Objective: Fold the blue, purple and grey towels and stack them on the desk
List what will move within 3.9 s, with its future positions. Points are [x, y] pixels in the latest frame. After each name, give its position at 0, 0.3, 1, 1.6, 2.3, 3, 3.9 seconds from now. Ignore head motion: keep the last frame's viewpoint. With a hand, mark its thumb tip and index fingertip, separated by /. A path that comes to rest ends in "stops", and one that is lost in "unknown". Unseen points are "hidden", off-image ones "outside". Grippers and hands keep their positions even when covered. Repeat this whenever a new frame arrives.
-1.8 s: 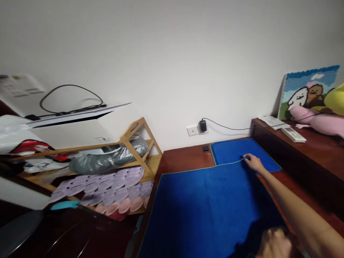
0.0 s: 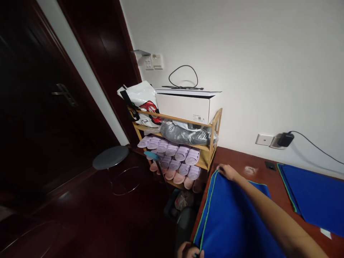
blue towel with green trim: [234, 219] [234, 224] outside outside [252, 221] [252, 226] [248, 221]
right hand: [219, 170]/[216, 170] [236, 164]/[234, 166] outside outside [275, 246]/[276, 227] [274, 237]/[284, 226] [266, 216]/[269, 203]

